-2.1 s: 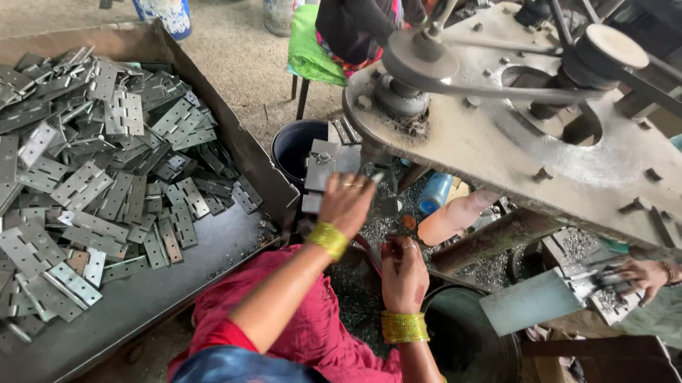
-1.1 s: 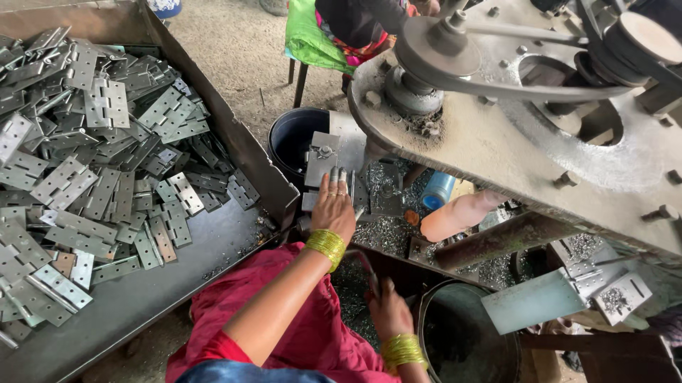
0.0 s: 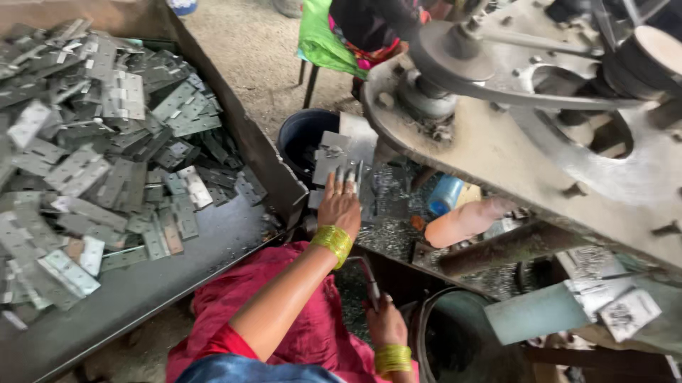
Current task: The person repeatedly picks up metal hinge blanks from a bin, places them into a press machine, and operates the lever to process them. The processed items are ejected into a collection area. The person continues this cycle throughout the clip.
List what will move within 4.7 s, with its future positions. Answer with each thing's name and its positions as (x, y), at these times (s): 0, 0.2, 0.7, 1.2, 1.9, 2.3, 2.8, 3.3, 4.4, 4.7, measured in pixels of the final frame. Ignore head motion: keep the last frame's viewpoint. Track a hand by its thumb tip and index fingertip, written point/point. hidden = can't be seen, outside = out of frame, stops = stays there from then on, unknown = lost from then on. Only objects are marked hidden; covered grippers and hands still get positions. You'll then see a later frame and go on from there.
bent red metal lever: (371, 283) (377, 269) (376, 271) (379, 272) (376, 241) (374, 256) (377, 267) (375, 268) (368, 286) (371, 272)
steel hinge: (356, 183) (358, 174) (356, 160) (359, 161) (359, 161) (359, 161) (359, 161) (360, 151) (363, 134) (362, 130)
steel hinge: hidden hidden hidden hidden (226, 181) (217, 226) (356, 198) (358, 188) (358, 170) (357, 161)
left hand: (360, 196)/(358, 173) (356, 189)/(351, 177) (353, 190)/(352, 184) (318, 246)/(324, 234) (226, 185)/(225, 180) (213, 233)/(211, 228) (358, 210)/(354, 197) (354, 207)/(346, 202) (352, 195)/(350, 185) (355, 186)/(352, 173)
right hand: (370, 305)/(380, 299) (375, 289)/(391, 284) (377, 296)/(391, 291) (385, 296)/(400, 281) (394, 255)/(403, 252) (377, 276)/(384, 272) (375, 289)/(389, 271) (373, 290)/(385, 269) (367, 303)/(377, 299) (375, 295)/(386, 292)

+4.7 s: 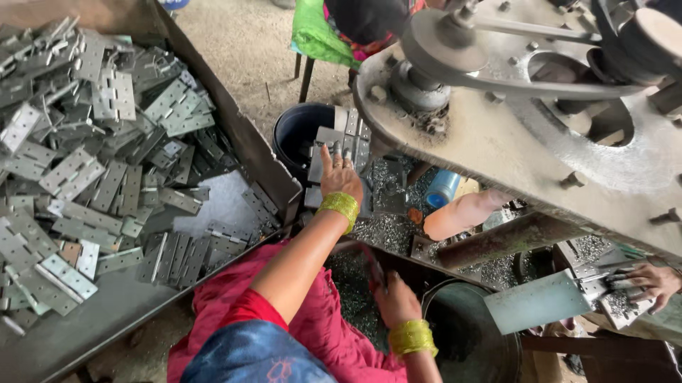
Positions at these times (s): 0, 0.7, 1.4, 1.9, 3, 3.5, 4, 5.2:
bent red metal lever: (371, 266) (374, 254) (369, 244) (372, 268) (372, 275) (372, 274) (374, 247) (376, 264)
steel hinge: (389, 179) (354, 214) (353, 190) (354, 179) (352, 150) (349, 151) (355, 157) (355, 157)
steel hinge: hidden hidden hidden hidden hidden hidden (224, 237) (354, 192)
left hand: (352, 181)/(348, 168) (351, 213)/(359, 205) (353, 209)/(344, 209) (351, 196)/(345, 192) (351, 183)/(349, 175) (354, 182)/(352, 176) (231, 229)/(229, 228) (361, 218)/(356, 204)
right hand: (375, 288)/(385, 285) (388, 256)/(398, 248) (379, 257)/(387, 245) (372, 289)/(385, 284) (370, 296)/(383, 290) (371, 296)/(382, 289) (388, 270)/(400, 258) (369, 283)/(390, 260)

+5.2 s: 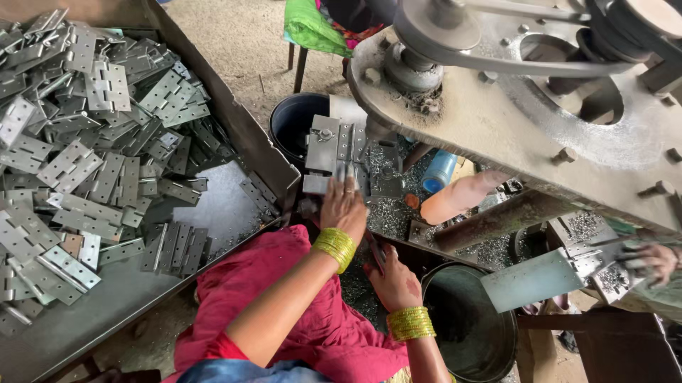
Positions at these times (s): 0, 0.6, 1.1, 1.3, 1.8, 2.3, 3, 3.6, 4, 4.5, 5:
bent red metal lever: (374, 248) (372, 258) (372, 254) (374, 244) (369, 254) (367, 264) (371, 250) (365, 264) (370, 234) (376, 243) (373, 240)
steel hinge: (351, 143) (352, 134) (352, 133) (351, 133) (352, 124) (354, 117) (353, 114) hidden hidden hidden hidden
steel hinge: (351, 179) (347, 170) (349, 169) (349, 170) (350, 160) (348, 149) (347, 143) (349, 138) hidden hidden hidden
steel hinge: (385, 162) (385, 162) (385, 162) (385, 162) (385, 162) (385, 162) (385, 162) (385, 162) (354, 178) (355, 182) (352, 171)
left hand: (358, 204)/(353, 190) (353, 190)/(345, 183) (348, 193)/(341, 188) (348, 194)/(337, 193) (349, 180)/(343, 170) (346, 170)/(341, 160) (342, 168)/(341, 155) (342, 164)/(340, 152) (347, 204)/(342, 183) (364, 189)/(358, 185) (352, 184)/(343, 181)
right hand: (368, 267)/(388, 244) (372, 275)/(384, 269) (370, 272)/(384, 270) (374, 265)/(387, 264) (371, 274)/(382, 273) (368, 278)/(379, 277) (372, 273)/(382, 271) (366, 279)/(375, 272) (384, 246)/(401, 229) (391, 240)/(400, 231) (373, 252)/(387, 240)

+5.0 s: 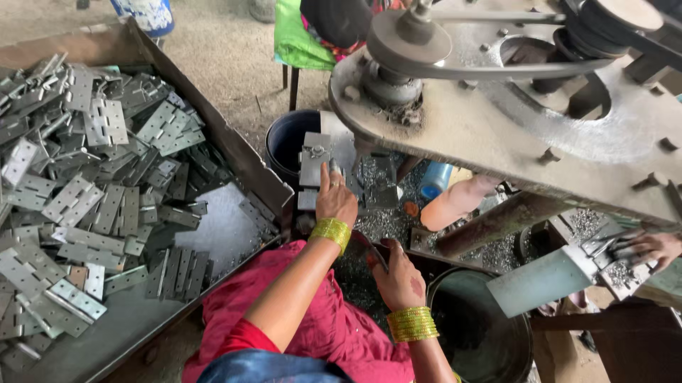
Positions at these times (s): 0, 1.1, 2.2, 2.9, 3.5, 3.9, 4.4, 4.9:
bent red metal lever: (373, 251) (370, 277) (375, 271) (349, 254) (349, 254) (376, 253) (374, 261) (377, 264)
steel hinge: (346, 184) (344, 175) (342, 153) stops
steel hinge: hidden hidden hidden (169, 268) (175, 267) (245, 242) (296, 184) (290, 163)
left hand: (348, 196)/(339, 194) (346, 193)/(341, 175) (341, 190)/(341, 175) (200, 275)/(162, 269) (175, 279)/(164, 265) (235, 244)/(232, 230) (292, 207)/(307, 188) (285, 197)/(305, 179)
right hand: (373, 263)/(388, 250) (371, 293)/(383, 283) (376, 289)/(387, 288) outside (390, 250)/(381, 225) (391, 276)/(392, 256) (385, 284)/(387, 261) (386, 288)/(387, 265)

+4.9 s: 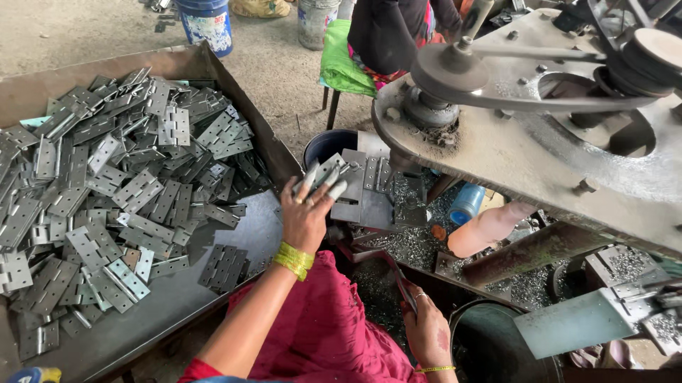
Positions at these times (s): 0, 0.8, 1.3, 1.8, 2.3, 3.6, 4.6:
bent red metal lever: (401, 281) (397, 269) (392, 286) (391, 295) (394, 293) (402, 269) (392, 289)
steel hinge: (376, 174) (376, 174) (378, 166) (379, 159) (379, 151) hidden hidden
steel hinge: (328, 174) (376, 209) (375, 199) (373, 190) (375, 181) hidden hidden
steel hinge: hidden (409, 193) (409, 193) (409, 193) (409, 193) (390, 189) (375, 200)
left hand: (320, 205)/(340, 190) (384, 234)/(388, 215) (375, 222)/(366, 215) (382, 212)/(372, 197) (376, 207)/(373, 193) (391, 216)/(387, 214) (378, 217)/(368, 207)
right hand: (408, 306)/(411, 283) (403, 300)/(402, 270) (392, 305)/(407, 285) (391, 309)/(404, 301) (390, 309)/(404, 303) (422, 258)/(435, 242) (395, 309)/(404, 303)

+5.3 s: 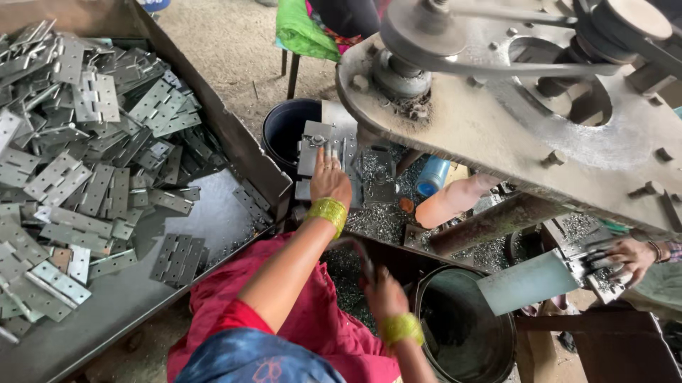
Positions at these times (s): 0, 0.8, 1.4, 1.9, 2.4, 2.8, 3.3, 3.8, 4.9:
bent red metal lever: (364, 263) (366, 258) (364, 233) (363, 237) (361, 237) (359, 236) (361, 247) (358, 260) (356, 261)
steel hinge: (342, 155) (345, 151) (345, 151) (345, 151) (345, 151) (345, 151) (345, 151) (345, 143) (345, 141)
steel hinge: hidden hidden (192, 241) (200, 236) (208, 231) (216, 226) (341, 187) (338, 178) (337, 176)
left hand: (340, 177)/(334, 165) (306, 214)/(312, 199) (199, 246)/(174, 236) unknown
right hand: (365, 280)/(379, 274) (373, 279)/(388, 262) (366, 254)/(378, 244) (360, 263)/(371, 252) (360, 265)/(371, 256) (362, 266)/(375, 256) (358, 279)/(378, 259) (355, 277)/(369, 273) (356, 279)/(367, 279)

